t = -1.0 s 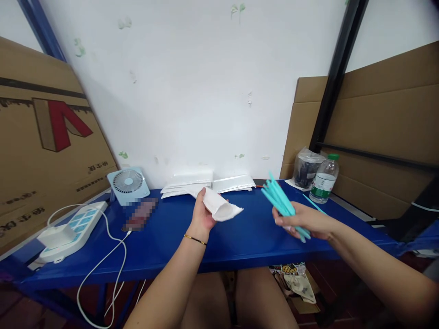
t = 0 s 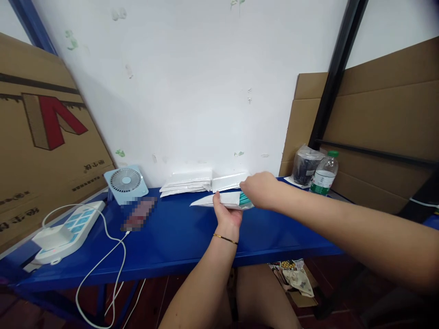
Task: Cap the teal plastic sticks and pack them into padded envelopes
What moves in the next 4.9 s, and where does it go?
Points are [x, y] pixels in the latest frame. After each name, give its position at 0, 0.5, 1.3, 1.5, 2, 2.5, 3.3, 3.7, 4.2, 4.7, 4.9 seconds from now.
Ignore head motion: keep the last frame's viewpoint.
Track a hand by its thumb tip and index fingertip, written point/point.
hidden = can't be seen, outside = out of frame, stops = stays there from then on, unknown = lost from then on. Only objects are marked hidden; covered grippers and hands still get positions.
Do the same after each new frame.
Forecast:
white padded envelope: [221, 200] [225, 194] [223, 193] [225, 195] [228, 199] [224, 210] [234, 175] stops
bunch of teal plastic sticks: [244, 198] [227, 188] [229, 193] [230, 195] [230, 200] hidden hidden hidden hidden hidden hidden
white padded envelope: [189, 176] [189, 176] [189, 176] [189, 176] [189, 176] [189, 176] [189, 176] [188, 178] [191, 191] [217, 185] [218, 182]
left hand: [219, 191]/[227, 185] [217, 186]/[225, 180] [218, 185]/[225, 178] [220, 186]/[226, 181] [222, 189]/[231, 186] [229, 211]/[240, 200] [205, 190]/[208, 189] [196, 189]/[199, 190] [174, 184]/[181, 181] [222, 176]/[212, 168] [224, 173]/[213, 167]
right hand: [253, 198]/[247, 194] [230, 185]/[230, 183] [246, 200]/[238, 193] [245, 204]/[238, 201] [247, 212]/[239, 198] [241, 225]/[233, 215] [250, 171]/[250, 171] [210, 170]/[213, 174] [210, 192]/[204, 195] [237, 195]/[231, 194] [235, 198]/[231, 199]

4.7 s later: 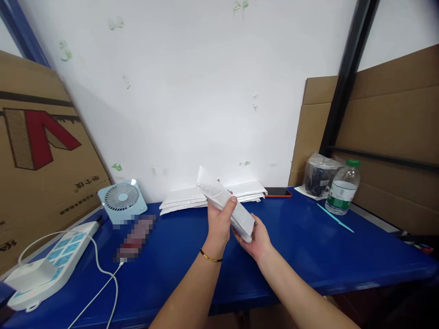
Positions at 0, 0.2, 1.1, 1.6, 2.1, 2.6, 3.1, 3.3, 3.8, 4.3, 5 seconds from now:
white padded envelope: [225, 203] [227, 199] [202, 205] [197, 209] [180, 202] [239, 271] [247, 270] stops
bunch of teal plastic sticks: hidden [250, 235] [246, 225] [257, 222] [242, 224] [250, 227] stops
left hand: [234, 197]/[220, 186] [237, 195]/[222, 185] [193, 196]/[193, 190] [194, 203]/[198, 196] [186, 194]/[186, 190] [265, 312]/[255, 247] [234, 212]/[233, 207] [228, 214]/[228, 215] [232, 217]/[232, 215] [224, 215]/[223, 216] [228, 214]/[227, 216]
right hand: [248, 214]/[241, 214] [246, 217]/[242, 219] [253, 211]/[258, 218] [229, 231]/[232, 226] [254, 228]/[253, 224] [261, 213]/[258, 213] [249, 213]/[249, 212] [244, 211]/[245, 211] [257, 221]/[258, 218] [257, 212]/[259, 211] [250, 213]/[252, 211]

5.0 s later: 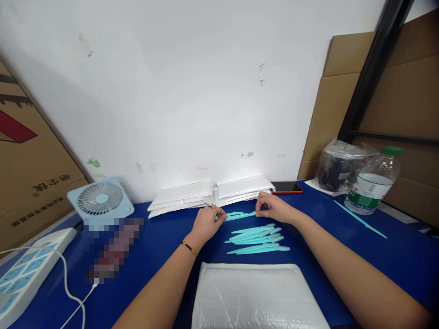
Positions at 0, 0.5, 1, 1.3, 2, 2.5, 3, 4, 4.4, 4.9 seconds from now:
teal plastic stick: hidden hidden hidden hidden [250, 235] [230, 222] hidden hidden hidden hidden
teal plastic stick: hidden hidden hidden hidden hidden [256, 231] [239, 221] hidden hidden hidden
teal plastic stick: hidden hidden hidden hidden hidden hidden [258, 242] [257, 242] [233, 225] hidden
teal plastic stick: hidden hidden hidden hidden hidden hidden hidden [252, 248] [252, 248] [252, 239]
left hand: [228, 218]/[227, 220] [221, 218]/[221, 216] [228, 222]/[227, 226] [229, 224]/[227, 223] [236, 234]/[230, 233] [225, 228]/[220, 219] [230, 224]/[228, 227] [240, 238]/[236, 234] [227, 228]/[223, 226] [237, 241]/[233, 243]
right hand: [255, 216]/[257, 213] [264, 219]/[264, 217] [258, 218]/[259, 217] [266, 223]/[266, 219] [265, 235]/[264, 230] [271, 223]/[272, 219] [263, 222]/[264, 220] [281, 241]/[279, 237] [272, 222]/[273, 219] [271, 240]/[271, 237]

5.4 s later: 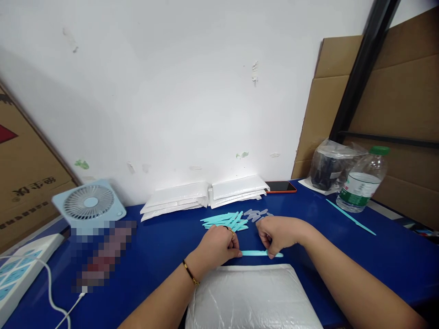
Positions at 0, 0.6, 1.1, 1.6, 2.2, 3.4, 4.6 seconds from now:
bunch of teal plastic sticks: [226, 221] [231, 226] [239, 239] [240, 239] [237, 243] stops
teal plastic stick: [255, 253] [245, 250] stops
clear plastic cap: hidden hidden hidden [246, 214] [244, 213] [249, 204] [241, 210]
left hand: [242, 255]/[238, 252] [245, 250]/[237, 220] [231, 227]/[229, 215] [228, 230]/[225, 217] [229, 228]/[229, 216] [220, 215]/[216, 225] [224, 224]/[223, 216]
right hand: [275, 258]/[272, 251] [271, 213]/[270, 214] [253, 209]/[249, 211] [247, 214]/[247, 214] [245, 212]/[241, 212] [255, 207]/[251, 206] [246, 208]/[242, 208]

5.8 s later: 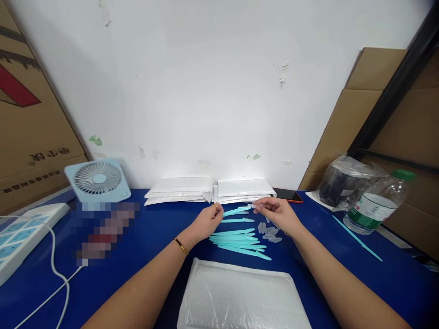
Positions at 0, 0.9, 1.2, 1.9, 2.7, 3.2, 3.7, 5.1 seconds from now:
teal plastic stick: hidden [240, 231] [238, 228] [239, 221] hidden hidden hidden hidden
teal plastic stick: hidden hidden hidden [241, 234] [240, 226] [232, 218] hidden hidden
teal plastic stick: hidden hidden hidden hidden [238, 236] [238, 236] [240, 233] [241, 215]
clear plastic cap: hidden hidden hidden hidden hidden hidden [259, 231] [263, 202]
left hand: [222, 212]/[222, 218] [228, 229]/[227, 228] [230, 227]/[226, 227] [231, 234]/[227, 235] [229, 223]/[226, 226] [230, 224]/[227, 220] [230, 233]/[226, 233] [229, 218]/[227, 223]
right hand: [258, 207]/[254, 204] [260, 226]/[259, 228] [252, 225]/[252, 227] [266, 228]/[265, 227] [260, 229]/[261, 227] [262, 224]/[262, 223] [261, 231]/[260, 232] [266, 203]/[266, 202]

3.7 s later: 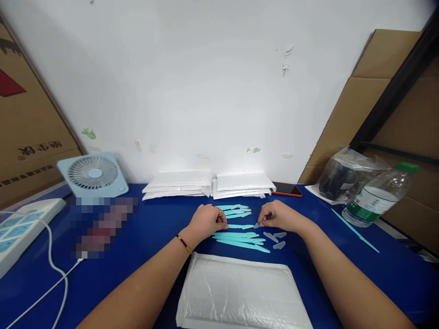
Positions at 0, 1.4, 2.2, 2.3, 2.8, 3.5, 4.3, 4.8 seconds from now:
teal plastic stick: [239, 227] [240, 209] [239, 210] [238, 206] hidden hidden hidden hidden
teal plastic stick: hidden [238, 233] [238, 233] [238, 233] [241, 231] [239, 211] [235, 218] hidden
clear plastic cap: [257, 225] [262, 196] [254, 204] [253, 202] hidden hidden hidden hidden
clear plastic cap: hidden [274, 221] [274, 221] [274, 221] [268, 211] [259, 205] hidden hidden
clear plastic cap: hidden hidden hidden hidden hidden [270, 236] [270, 236] [258, 223]
left hand: [228, 227]/[225, 227] [227, 212]/[226, 217] [227, 211]/[225, 216] [223, 210]/[222, 214] [231, 230]/[229, 231] [229, 215]/[226, 221] [229, 225]/[228, 219] [230, 229]/[227, 230]
right hand: [259, 224]/[259, 225] [265, 197]/[265, 196] [256, 201]/[253, 204] [258, 202]/[255, 203] [266, 215]/[265, 213] [266, 207]/[263, 205] [268, 232]/[268, 227] [261, 233]/[254, 226]

